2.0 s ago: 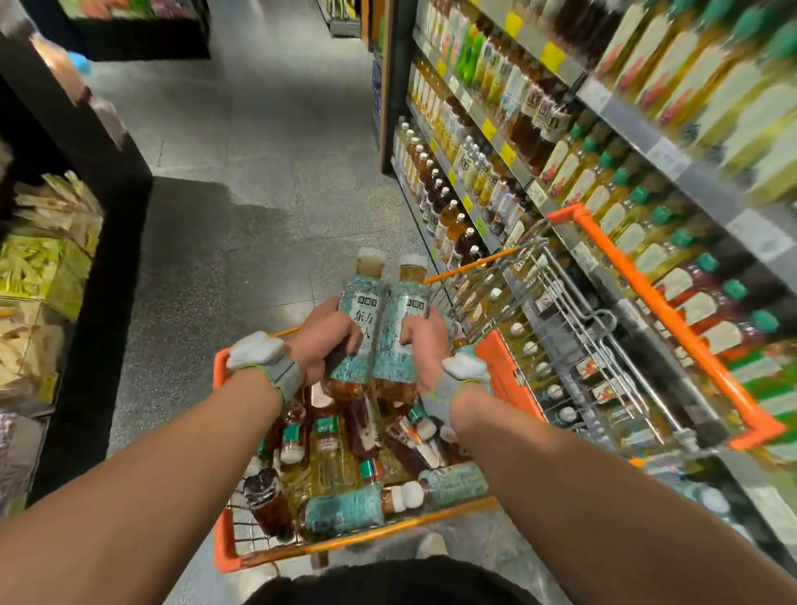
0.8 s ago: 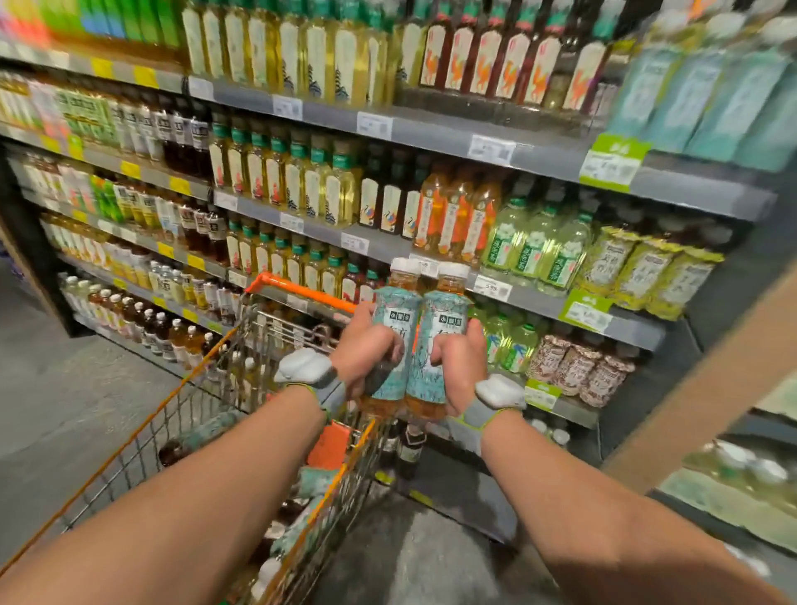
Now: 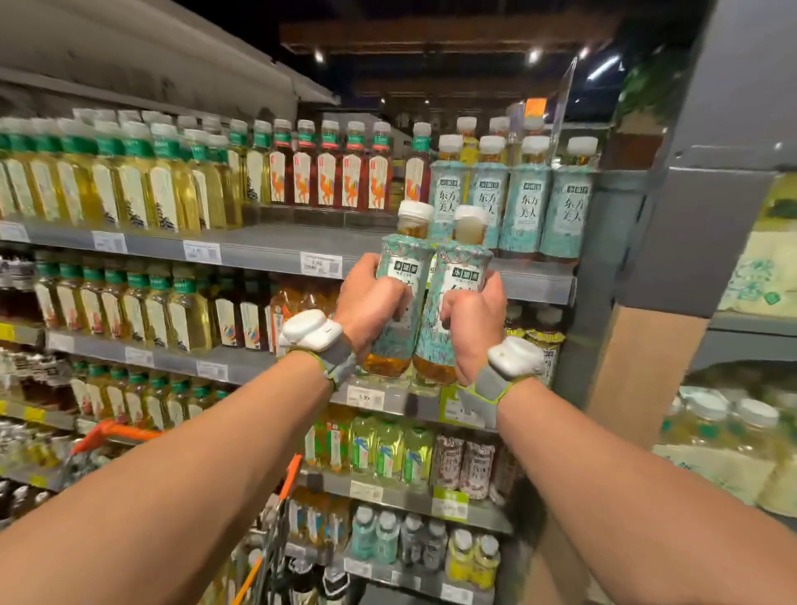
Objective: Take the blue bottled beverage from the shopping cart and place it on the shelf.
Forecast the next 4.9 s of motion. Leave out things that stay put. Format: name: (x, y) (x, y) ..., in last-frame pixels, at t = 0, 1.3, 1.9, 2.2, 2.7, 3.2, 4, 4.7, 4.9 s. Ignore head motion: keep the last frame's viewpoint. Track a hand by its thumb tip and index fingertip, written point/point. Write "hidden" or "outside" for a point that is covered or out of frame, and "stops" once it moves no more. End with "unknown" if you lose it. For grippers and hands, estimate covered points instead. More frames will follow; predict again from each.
blue-label tea bottle: (398, 289) (389, 162) (399, 189) (408, 194) stops
blue-label tea bottle: (452, 294) (471, 177) (477, 183) (485, 184) (486, 184) (488, 182) (523, 183) (561, 181) (566, 179)
left hand: (400, 310)/(402, 277) (395, 179)/(402, 158) (406, 202)/(395, 176) (412, 206)/(409, 179) (424, 224)/(398, 198) (426, 223)/(405, 198) (429, 202)/(381, 181) (561, 184)/(552, 196) (564, 189)/(551, 190)
right hand: (438, 308)/(461, 279) (452, 188)/(482, 165) (465, 200)/(480, 177) (468, 197)/(496, 173) (466, 196)/(502, 164) (466, 194)/(500, 175) (498, 204)/(545, 184) (543, 199)/(582, 174) (554, 196)/(592, 165)

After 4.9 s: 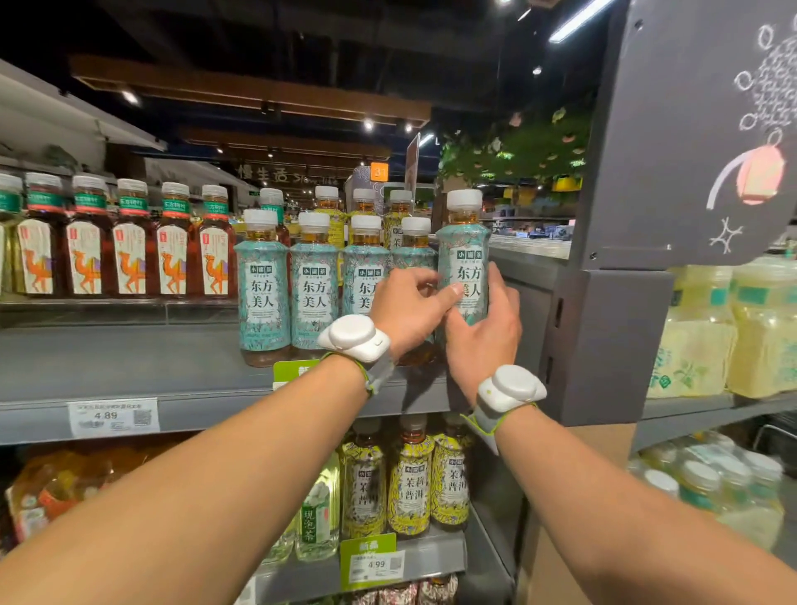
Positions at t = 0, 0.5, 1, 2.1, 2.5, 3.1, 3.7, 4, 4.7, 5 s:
blue-label tea bottle: (462, 272) (466, 279) (463, 292) (465, 292) (466, 292) (473, 293) (473, 293) hidden hidden hidden
left hand: (462, 283)/(443, 280) (466, 288)/(447, 282) (454, 313)/(442, 335) (459, 321)/(447, 341) (461, 321)/(447, 344) (444, 325)/(439, 331) (156, 532)/(169, 532) outside unknown
right hand: (452, 291)/(486, 256) (459, 303)/(490, 270) (454, 321)/(485, 301) (456, 348)/(488, 316) (457, 349)/(489, 315) (446, 347)/(453, 332) (195, 549)/(220, 523) outside unknown

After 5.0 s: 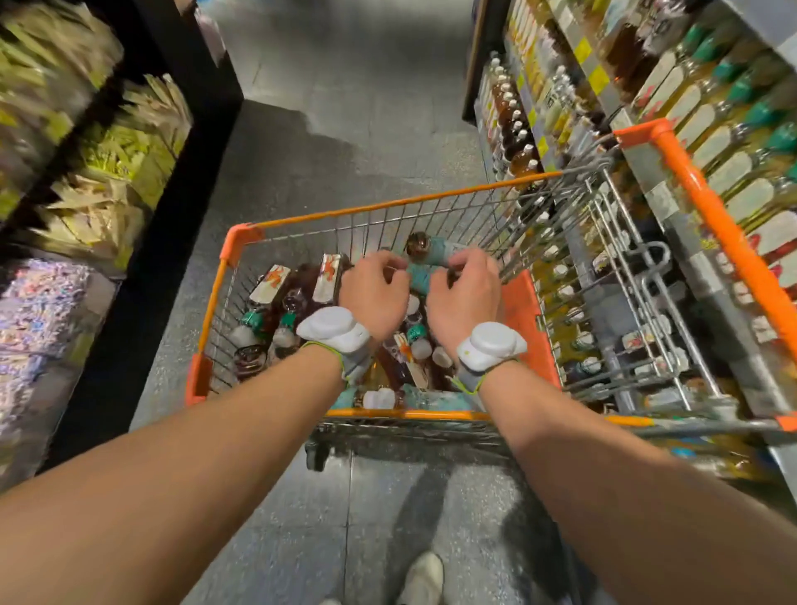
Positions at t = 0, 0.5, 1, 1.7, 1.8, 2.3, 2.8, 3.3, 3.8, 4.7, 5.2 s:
blue-label tea bottle: (347, 399) (347, 399) (347, 399) (347, 399) (347, 399) (361, 358) (374, 316) (371, 317) (356, 314) (345, 302) (348, 299)
blue-label tea bottle: (432, 402) (432, 402) (432, 402) (432, 402) (432, 402) (432, 402) (432, 402) (432, 402) (423, 404) (389, 306) (393, 295)
left hand: (400, 271)/(407, 265) (364, 301)/(374, 296) (361, 309)/(371, 309) (373, 312)/(381, 321) (374, 314)/(382, 325) (366, 306)/(375, 319) (369, 292)/(377, 299) (389, 314)/(379, 303) (371, 308)/(345, 308) (361, 296)/(333, 292) (364, 294)/(339, 290)
right hand: (443, 268)/(450, 263) (386, 294)/(388, 292) (365, 355)/(374, 348) (357, 389)/(359, 387) (355, 410)/(369, 397) (350, 367)/(358, 365) (390, 276)/(403, 285) (403, 276)/(401, 288) (378, 398)/(375, 391) (383, 269)/(398, 250) (367, 288)/(390, 268)

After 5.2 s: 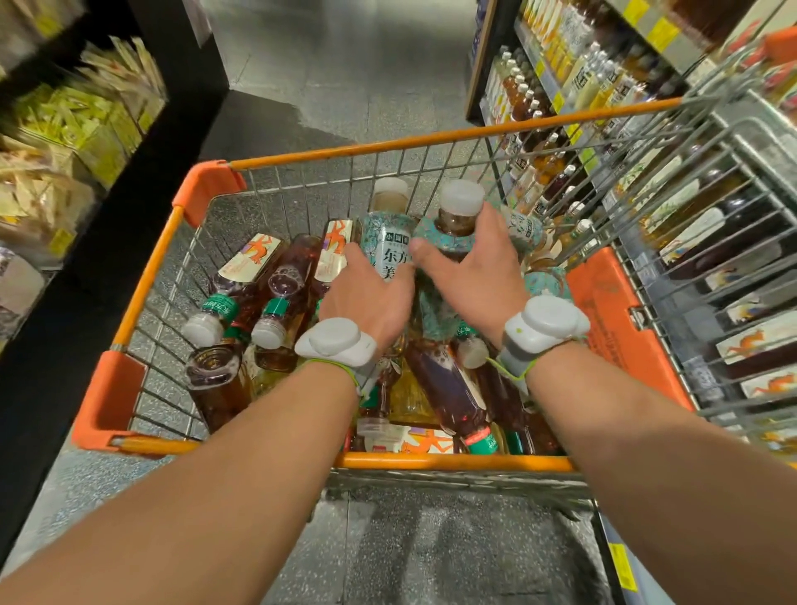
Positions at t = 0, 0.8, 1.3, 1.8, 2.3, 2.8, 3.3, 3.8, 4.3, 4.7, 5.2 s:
blue-label tea bottle: (387, 256) (379, 247) (380, 244) (431, 82) hidden hidden hidden hidden hidden hidden hidden
blue-label tea bottle: (446, 262) (436, 252) (439, 244) (533, 98) hidden hidden hidden hidden hidden hidden hidden
left hand: (404, 257)/(361, 255) (397, 239)/(356, 247) (403, 272)/(363, 247) (451, 155)/(404, 100) unknown
right hand: (417, 240)/(452, 212) (409, 256)/(440, 230) (415, 260)/(454, 231) (501, 152)/(527, 111) unknown

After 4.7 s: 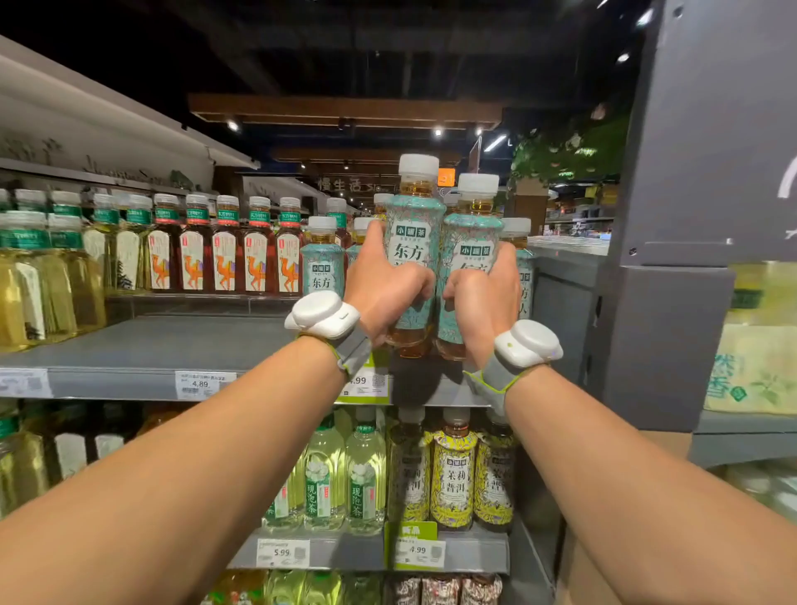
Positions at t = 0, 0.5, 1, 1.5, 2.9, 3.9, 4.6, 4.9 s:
blue-label tea bottle: (411, 254) (393, 258) (391, 266) (395, 276) (391, 288) (411, 286) stops
blue-label tea bottle: (468, 266) (448, 271) (444, 279) (447, 284) (444, 288) (461, 287) stops
left hand: (426, 296)/(407, 241) (412, 298)/(385, 237) (406, 300)/(390, 256) (410, 310)/(386, 256) (408, 312)/(374, 308) (433, 308)/(389, 313) (436, 305)/(393, 308) (434, 302)/(386, 296)
right hand: (448, 292)/(469, 260) (428, 293)/(455, 253) (428, 300)/(461, 266) (420, 300)/(469, 274) (422, 321)/(470, 286) (444, 324)/(483, 293) stops

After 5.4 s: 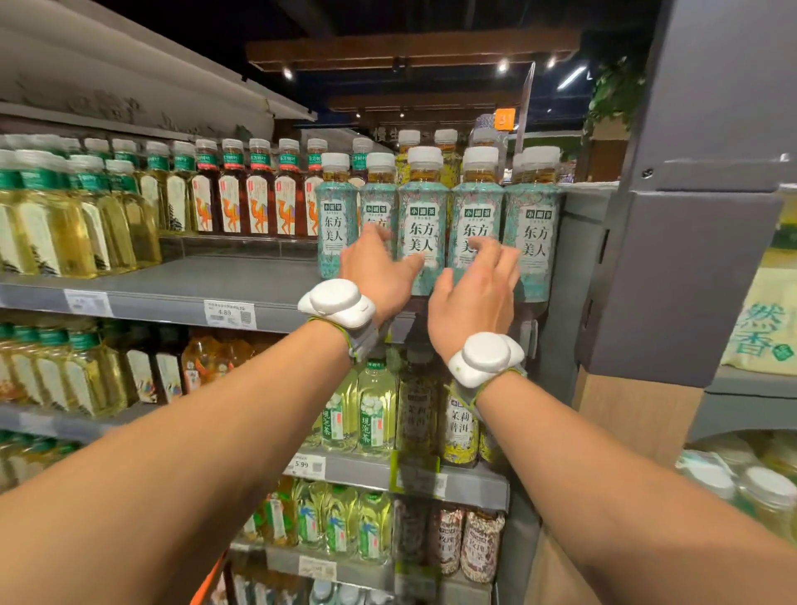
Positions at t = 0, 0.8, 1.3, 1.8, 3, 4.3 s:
left hand: (420, 248)/(387, 236) outside outside outside outside outside
right hand: (449, 268)/(470, 242) (21, 381)/(51, 365) outside outside outside outside

